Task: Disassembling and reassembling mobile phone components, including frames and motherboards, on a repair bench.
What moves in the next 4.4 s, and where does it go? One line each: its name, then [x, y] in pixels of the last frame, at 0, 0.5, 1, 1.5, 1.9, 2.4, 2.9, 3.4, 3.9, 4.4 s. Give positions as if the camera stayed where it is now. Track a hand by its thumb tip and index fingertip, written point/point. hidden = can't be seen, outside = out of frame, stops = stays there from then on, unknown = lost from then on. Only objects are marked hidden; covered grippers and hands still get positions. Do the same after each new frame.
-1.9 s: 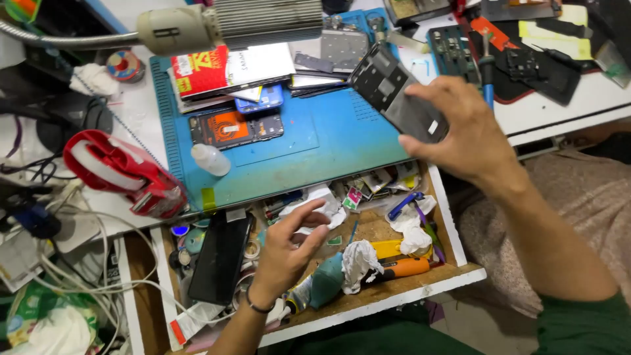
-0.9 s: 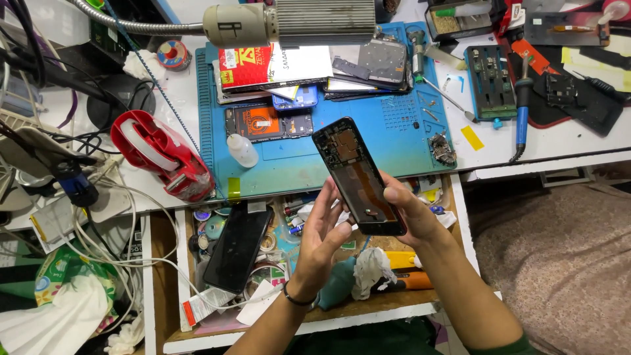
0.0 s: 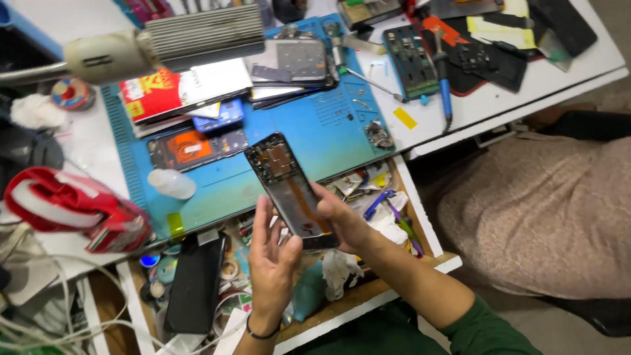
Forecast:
opened black phone frame with orange flex cable: [290, 190] [284, 197] [275, 200] [270, 199] [271, 200] [272, 202] [267, 201] [265, 202] [265, 203] [243, 205]
dark gray phone back cover: [495, 66] [495, 66] [495, 66] [495, 66] [495, 66] [495, 60] [494, 60] [494, 61] [504, 57] [480, 50]
small black motherboard cover plate: [474, 57] [474, 57] [474, 57] [474, 57] [474, 57] [473, 57] [474, 58] [474, 59] [484, 55] [458, 49]
black precision screwdriver: [506, 46] [506, 46] [506, 46] [497, 44] [478, 26] [479, 21] stops
left hand: [296, 238]/[262, 199] [328, 245]/[271, 190] [313, 239]/[261, 190] [307, 236]/[256, 191] [309, 237]/[259, 193] [310, 243]/[259, 195] [306, 241]/[252, 194] [302, 241]/[250, 196] [302, 242]/[251, 196] [285, 245]/[231, 198]
right hand: [317, 209]/[276, 195] [311, 243]/[288, 198] [446, 101]/[440, 93] [511, 52]/[508, 40] [496, 27]/[492, 19] [480, 79]/[492, 21] [479, 82]/[486, 19] [482, 82]/[480, 27] [495, 80]/[490, 23] [474, 74]/[458, 14]

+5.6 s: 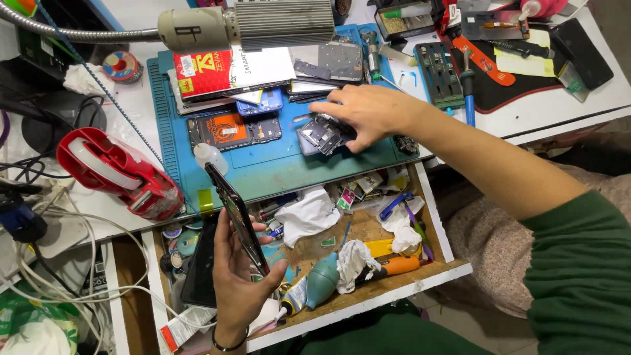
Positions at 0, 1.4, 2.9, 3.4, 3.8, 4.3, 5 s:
opened black phone frame with orange flex cable: [238, 218] [351, 177] [416, 149] [416, 149] [420, 148] [437, 149] [440, 147]
small black motherboard cover plate: [323, 134] [325, 129] [329, 126] [326, 111] [316, 131] [300, 170] [289, 165]
left hand: [284, 260]/[226, 209] [361, 224]/[311, 166] [326, 145]/[327, 144] [314, 109]/[312, 114] [309, 134]/[308, 130] [285, 196]/[289, 192] [350, 154]/[344, 137]
right hand: [347, 148]/[310, 109] [350, 223]/[324, 146] [427, 155]/[391, 123] [428, 154]/[390, 124] [434, 152]/[397, 121] [457, 150]/[423, 118] [458, 148]/[426, 117]

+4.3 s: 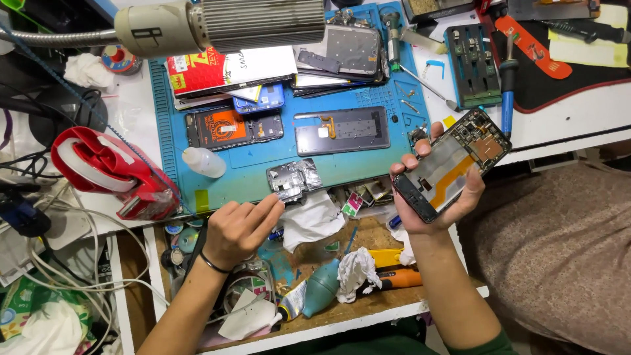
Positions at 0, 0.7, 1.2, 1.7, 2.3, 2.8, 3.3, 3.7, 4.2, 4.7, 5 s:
small black motherboard cover plate: [294, 179] [295, 170] [296, 161] stops
left hand: [274, 209]/[279, 204] [351, 163]/[345, 143] [343, 155]/[345, 145] [355, 172]/[337, 178] [361, 155]/[356, 117] [370, 164]/[364, 128] [373, 169]/[369, 136] [371, 172]/[374, 136] [372, 160]/[368, 141] [365, 179]/[369, 143] [364, 174]/[366, 137]
right hand: [475, 169]/[439, 126] [476, 166]/[443, 125] [475, 166]/[443, 123] [479, 166]/[447, 123] stops

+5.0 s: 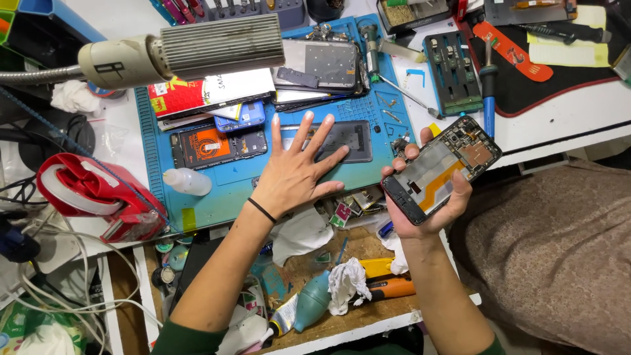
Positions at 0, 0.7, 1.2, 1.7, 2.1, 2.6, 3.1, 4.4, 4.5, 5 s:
opened black phone frame with orange flex cable: [441, 170] [441, 170] [443, 171] [445, 169] [445, 169] [456, 170] [454, 174] [431, 171] [414, 173] [355, 198]
dark gray phone back cover: [329, 143] [328, 137] [333, 137] [324, 140] [324, 140] [324, 140] [324, 140] [325, 123] stops
left hand: [347, 187]/[348, 150] [349, 177]/[347, 138] [327, 157]/[332, 130] [362, 135]/[357, 134] [356, 131]/[354, 133] [368, 191]/[350, 199] [300, 161]/[302, 148] [321, 142]/[320, 152] [326, 150]/[330, 149] [354, 256]/[306, 180]
right hand: [458, 173]/[428, 131] [459, 172]/[429, 132] [459, 173]/[429, 133] [461, 172]/[431, 130] [461, 172]/[431, 131] [476, 179]/[444, 130] [469, 188]/[439, 133] [441, 182]/[410, 134] [416, 185]/[391, 140] [339, 216]/[326, 183]

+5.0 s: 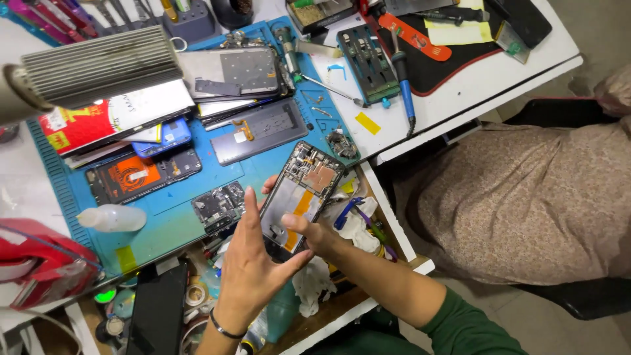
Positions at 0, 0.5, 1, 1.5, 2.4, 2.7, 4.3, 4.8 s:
opened black phone frame with orange flex cable: [299, 197] [287, 212] [231, 234] [220, 239] [77, 323] [42, 330] [139, 266] [135, 268]
black precision screwdriver: [441, 16] [441, 16] [441, 16] [441, 16] [265, 133] [142, 242] [156, 223] [156, 223]
left hand: [310, 254]/[246, 189] [302, 256]/[241, 202] [261, 270]/[172, 235] [254, 272]/[167, 248] [191, 301]/outside [165, 307]/outside [221, 265]/[160, 243] unknown
right hand: [284, 219]/[268, 188] [283, 243]/[253, 210] [328, 161]/[313, 135] [445, 30]/[442, 15] [286, 117]/[292, 123] [174, 211]/[183, 222] [457, 47]/[459, 45] [426, 98]/[426, 78]

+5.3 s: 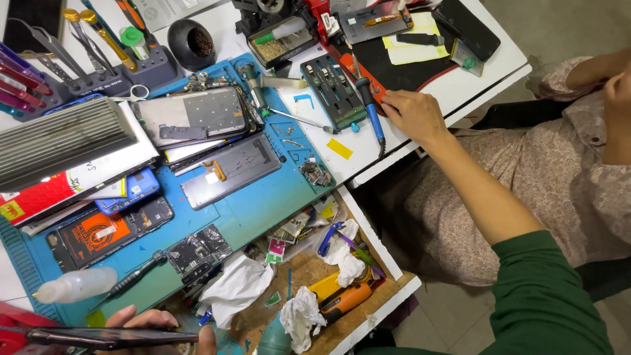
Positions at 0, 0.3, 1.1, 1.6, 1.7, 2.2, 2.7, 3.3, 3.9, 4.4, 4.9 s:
opened black phone frame with orange flex cable: [108, 337] [125, 334] [124, 333] [127, 328] [124, 329] [119, 333] [119, 337] [121, 338] [119, 346] stops
phone display panel with flex cable: [374, 23] [374, 23] [374, 23] [374, 22] [373, 22] [380, 12] [387, 19] [414, 3] [368, 61] [345, 49] [329, 88]
yellow paper sheet: [414, 41] [414, 41] [403, 48] [397, 53] stops
flat black blade tool: [420, 39] [420, 39] [405, 49] [396, 56] stops
left hand: [206, 316]/[135, 309] [210, 321]/[137, 305] [210, 320]/[133, 304] [210, 314]/[137, 305] [208, 313]/[134, 305] [207, 319]/[131, 310] [207, 323]/[132, 314] [208, 321]/[134, 311] [212, 333]/[140, 335] [209, 328]/[140, 332] [209, 329]/[155, 336]
right hand: [384, 106]/[382, 100] [419, 75]/[411, 45] [411, 57]/[408, 43] [404, 32]/[385, 12] [397, 28]/[383, 17] [422, 20]/[406, 20] [411, 21]/[409, 20] [421, 17]/[430, 20] [385, 67]/[382, 65] [374, 53]/[373, 52] [346, 91]/[339, 98]

